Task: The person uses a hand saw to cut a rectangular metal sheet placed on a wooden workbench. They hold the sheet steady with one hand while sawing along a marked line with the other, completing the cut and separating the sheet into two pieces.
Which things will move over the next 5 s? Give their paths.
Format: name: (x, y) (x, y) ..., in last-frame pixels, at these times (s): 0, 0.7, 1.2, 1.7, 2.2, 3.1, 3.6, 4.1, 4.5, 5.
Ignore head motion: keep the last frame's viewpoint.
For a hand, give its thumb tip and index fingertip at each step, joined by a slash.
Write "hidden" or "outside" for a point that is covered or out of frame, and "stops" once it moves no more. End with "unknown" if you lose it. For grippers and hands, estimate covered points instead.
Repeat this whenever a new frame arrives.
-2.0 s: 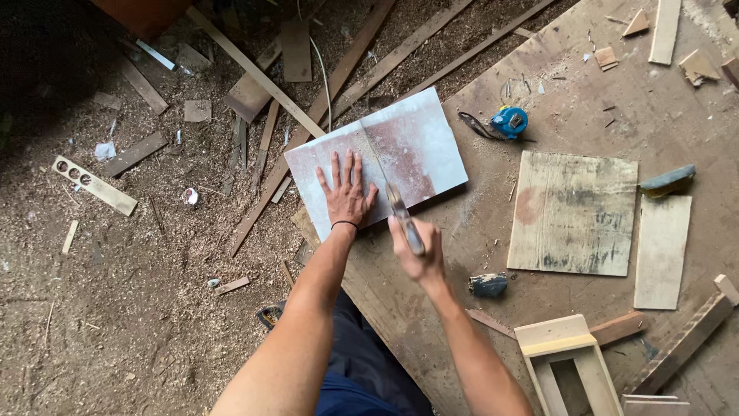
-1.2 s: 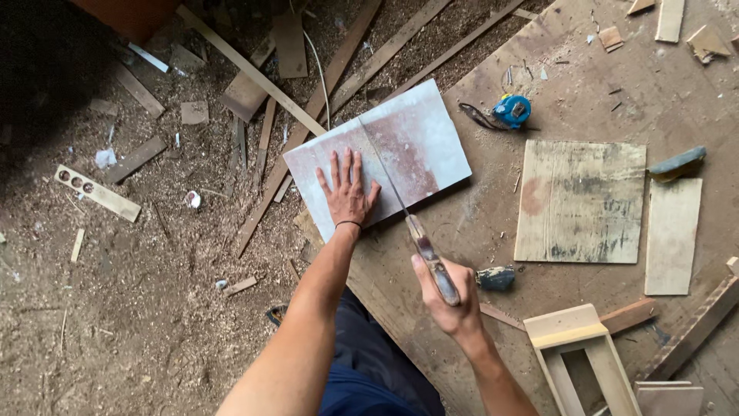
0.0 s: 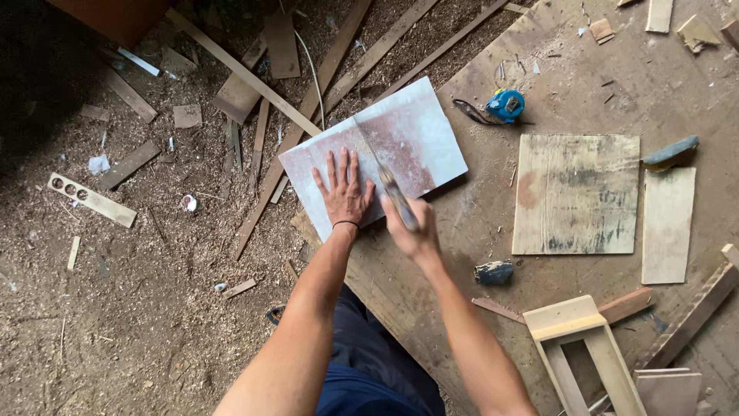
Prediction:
hand saw with wooden handle: (386, 178) (402, 227) (386, 196) (400, 195) (415, 239) (402, 209) (385, 194) (396, 227) (411, 252) (429, 216)
white rectangular sheet with reddish stain: (372, 156) (373, 170) (373, 164) (373, 163) (375, 160) (368, 155) (364, 156) (392, 177) (423, 198) (450, 177)
left hand: (370, 180)/(353, 151) (370, 190)/(355, 159) (372, 186)/(355, 155) (372, 184)/(355, 153) (373, 182)/(356, 150) (367, 177)/(350, 146) (361, 181)/(347, 149) (346, 145)/(323, 134) (396, 132)/(385, 121) (439, 157)/(457, 126)
right hand: (388, 198)/(392, 221) (400, 256)/(410, 282) (383, 219)/(389, 242) (403, 219)/(408, 242) (421, 276)/(426, 303) (402, 234)/(407, 258) (382, 214)/(392, 235) (380, 259)/(379, 280) (381, 274)/(371, 286) (397, 229)/(382, 243)

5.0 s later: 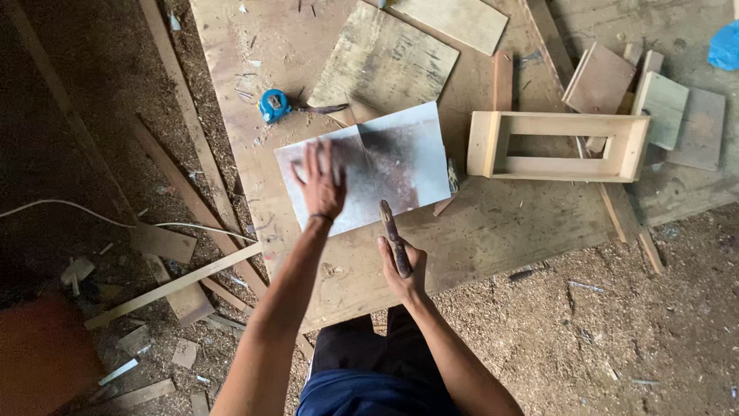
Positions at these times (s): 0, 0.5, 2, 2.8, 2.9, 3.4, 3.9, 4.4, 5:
hand saw with wooden handle: (385, 208) (387, 239) (416, 284) (419, 288) (418, 291) (424, 300) (418, 303) (416, 292) (420, 307)
white rectangular sheet with reddish stain: (364, 166) (368, 162) (388, 194) (399, 208) (397, 211) (400, 212) (396, 212) stops
left hand: (342, 167)/(324, 140) (352, 168)/(335, 140) (371, 172)/(363, 153) (379, 221)/(370, 196) stops
right hand: (381, 240)/(386, 258) (381, 280)/(392, 296) (417, 321)/(422, 333) (419, 325)/(428, 339) (418, 329)/(426, 342) (426, 335)/(425, 341) (418, 339)/(421, 347) (417, 333)/(418, 343) (420, 347)/(424, 358)

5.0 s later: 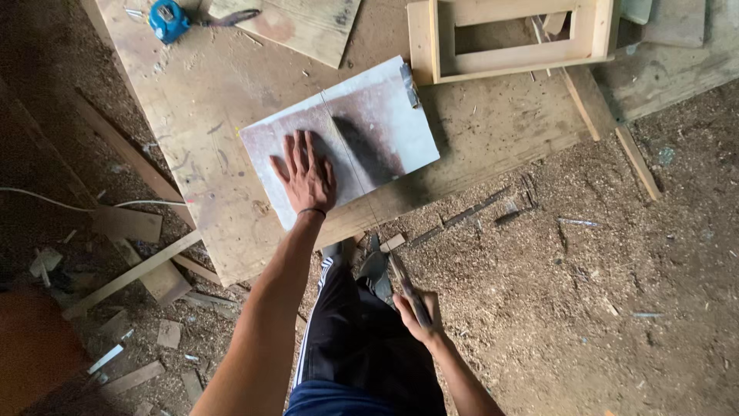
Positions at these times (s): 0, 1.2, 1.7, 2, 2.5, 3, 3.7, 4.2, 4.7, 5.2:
hand saw with wooden handle: (390, 251) (369, 189) (371, 192) (378, 177) (416, 162) (417, 149) (431, 166) (421, 126) (426, 159) (428, 143)
white rectangular sheet with reddish stain: (341, 141) (339, 135) (343, 133) (348, 122) (391, 95) (395, 77) stops
left hand: (326, 163)/(307, 132) (326, 158)/(305, 128) (331, 155)/(309, 124) (337, 144)/(316, 112) (379, 115)/(360, 81) (386, 96)/(365, 66) (382, 92)/(364, 61) (387, 91)/(368, 61) (386, 95)/(365, 64) (389, 98)/(368, 65)
right hand: (393, 293)/(401, 305) (378, 236)/(392, 246) (376, 234)/(389, 248) (392, 220)/(399, 230) (420, 199)/(426, 210) (427, 189)/(428, 199) (438, 204)/(441, 211) (426, 169)/(434, 182) (433, 200)/(440, 209) (438, 184)/(442, 194)

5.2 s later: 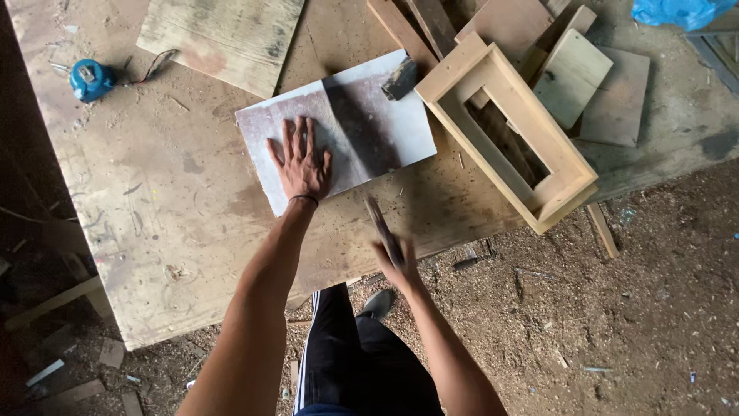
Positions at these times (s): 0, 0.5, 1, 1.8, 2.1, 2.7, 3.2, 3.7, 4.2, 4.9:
hand saw with wooden handle: (368, 199) (384, 237) (392, 259) (376, 217) (384, 236) (385, 231) (356, 158) (354, 161) (373, 190) (393, 218)
white rectangular sheet with reddish stain: (337, 131) (337, 129) (338, 127) (339, 132) (340, 127) (333, 119) (338, 119) (337, 123) (348, 135) (349, 117)
left hand: (328, 153)/(307, 117) (327, 152)/(308, 117) (329, 148)/(311, 114) (330, 154)/(312, 117) (331, 150)/(311, 114) (326, 145)/(305, 110) (328, 147)/(308, 111) (326, 153)/(292, 73) (331, 150)/(310, 92) (332, 127)/(324, 83)
right hand: (372, 243)/(376, 253) (388, 279)/(393, 291) (393, 293)/(393, 296) (378, 257)/(382, 265) (385, 274)/(388, 280) (391, 275)/(399, 288) (361, 207)/(370, 217) (359, 206)/(366, 214) (376, 238)/(381, 246) (401, 272)/(395, 278)

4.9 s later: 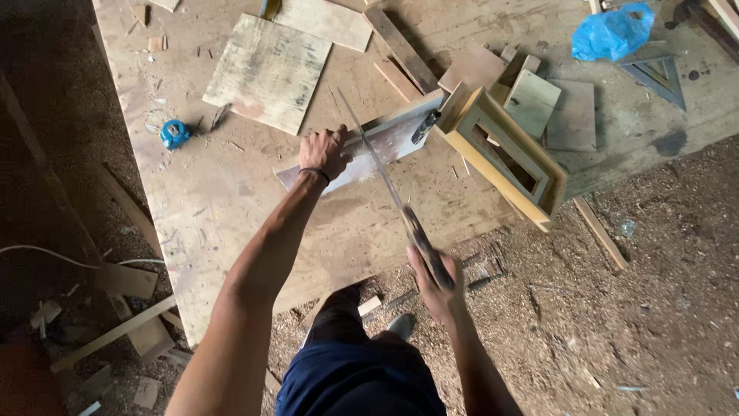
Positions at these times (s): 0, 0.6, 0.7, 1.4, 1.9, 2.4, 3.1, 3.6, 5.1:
hand saw with wooden handle: (403, 209) (397, 184) (384, 162) (386, 180) (388, 175) (384, 173) (383, 185) (378, 167) (389, 178)
right hand: (414, 251)/(410, 259) (408, 222)/(405, 236) (395, 203)/(394, 217) (391, 217)/(392, 231) (394, 219)/(397, 234) (389, 213)/(391, 226) (387, 228)/(388, 237) (380, 208)/(384, 221) (394, 217)/(397, 229)

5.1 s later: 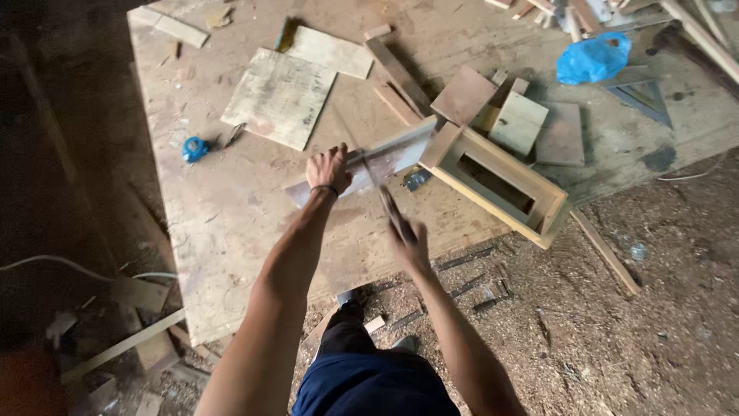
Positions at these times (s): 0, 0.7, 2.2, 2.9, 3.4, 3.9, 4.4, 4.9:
hand saw with wooden handle: (380, 187) (372, 179) (405, 237) (379, 176) (376, 179) (379, 189) stops
right hand: (385, 224)/(388, 235) (380, 211)/(387, 225) (413, 273)/(411, 277) (385, 214)/(390, 226) (380, 218)/(386, 230) (386, 232)/(388, 240) (380, 225)/(385, 236) (382, 227)/(389, 241)

